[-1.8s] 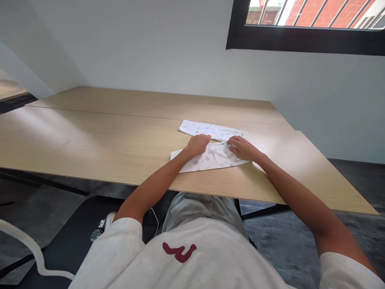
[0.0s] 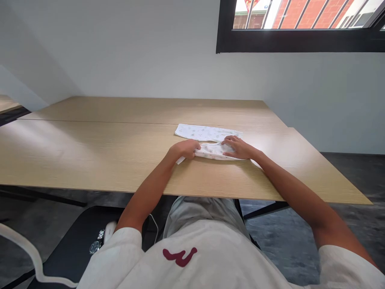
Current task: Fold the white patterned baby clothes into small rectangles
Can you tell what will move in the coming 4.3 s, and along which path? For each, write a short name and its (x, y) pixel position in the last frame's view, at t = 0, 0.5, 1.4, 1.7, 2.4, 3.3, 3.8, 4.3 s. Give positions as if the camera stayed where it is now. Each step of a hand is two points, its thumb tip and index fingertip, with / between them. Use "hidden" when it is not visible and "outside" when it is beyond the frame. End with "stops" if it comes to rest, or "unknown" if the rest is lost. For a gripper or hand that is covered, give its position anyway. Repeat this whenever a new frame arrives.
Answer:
left hand: (190, 155)/(195, 155) (178, 147)/(186, 143) (179, 130)/(180, 129) (178, 132)/(181, 130) (175, 131)/(178, 129) (177, 141)/(176, 132) (179, 141)/(184, 137) (175, 140)/(180, 132)
right hand: (224, 154)/(221, 146) (231, 158)/(229, 146) (239, 159)/(229, 146) (243, 149)/(241, 144) (238, 132)/(241, 135) (237, 139)/(239, 139) (238, 138)/(239, 141) (239, 136)/(243, 137)

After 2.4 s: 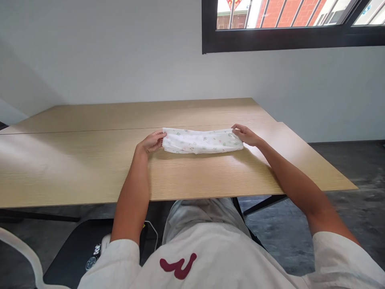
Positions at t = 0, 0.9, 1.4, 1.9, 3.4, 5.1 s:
left hand: (168, 135)/(171, 132) (171, 144)/(168, 136) (172, 145)/(177, 140) (169, 144)/(173, 135) (203, 156)/(202, 157) unknown
right hand: (230, 131)/(233, 134) (230, 138)/(232, 137) (231, 137)/(232, 139) (232, 134)/(235, 135) (218, 153)/(222, 154) unknown

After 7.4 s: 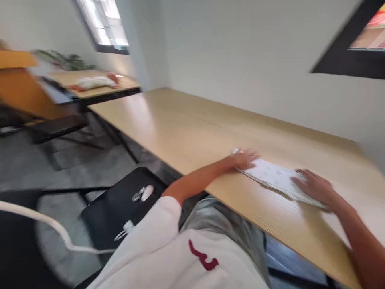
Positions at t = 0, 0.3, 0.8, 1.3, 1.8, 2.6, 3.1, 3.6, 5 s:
white patterned baby pants: (278, 178) (273, 173) (275, 174) (281, 175) (288, 181) (264, 171) (263, 172) (268, 173) (272, 169)
left hand: (257, 165)/(260, 157) (255, 160)/(256, 152) (262, 172)/(268, 170) (261, 173)/(265, 165) (262, 161)/(259, 164) (252, 157)/(260, 149) (251, 156)/(255, 151) (266, 172)/(263, 172) (262, 170)/(262, 172)

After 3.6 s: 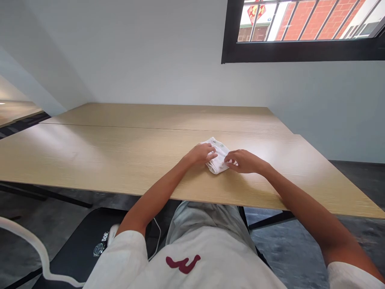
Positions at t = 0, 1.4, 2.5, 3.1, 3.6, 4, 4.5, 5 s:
left hand: (217, 155)/(215, 156) (212, 155)/(213, 157) (215, 151)/(212, 146) (215, 153)/(215, 148) (216, 156)/(217, 153) stops
right hand: (227, 164)/(224, 165) (226, 169)/(222, 158) (229, 153)/(228, 148) (227, 153)/(227, 153) (226, 153)/(228, 154) (226, 156)/(227, 157) stops

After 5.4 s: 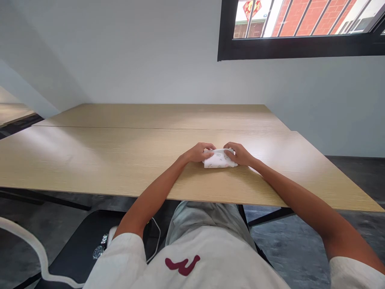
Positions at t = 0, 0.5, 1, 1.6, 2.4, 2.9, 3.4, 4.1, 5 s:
left hand: (213, 153)/(216, 153) (216, 158)/(216, 154) (215, 157)/(218, 152) (215, 156)/(218, 153) (215, 158)/(218, 152) (212, 160)/(218, 151) (212, 161)/(217, 145) (212, 153)/(214, 150) (215, 155)/(216, 150)
right hand: (225, 151)/(226, 152) (226, 153)/(224, 154) (225, 154)/(222, 152) (224, 153)/(222, 150) (220, 161)/(221, 159) (223, 154)/(225, 155) (222, 157)/(225, 155) (223, 154)/(229, 155) (221, 156)/(220, 150)

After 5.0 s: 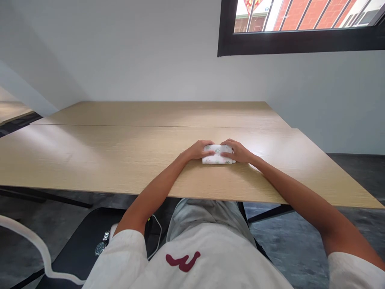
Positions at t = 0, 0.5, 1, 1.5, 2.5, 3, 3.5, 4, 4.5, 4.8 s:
white patterned baby pants: (218, 155) (219, 155) (219, 156) (218, 155) (217, 154) (216, 154) (217, 160) (224, 177) (237, 231) (224, 146)
left hand: (215, 153)/(216, 148) (215, 155)/(216, 148) (218, 155)/(216, 150) (213, 160)/(216, 149) (260, 203)/(265, 209) unknown

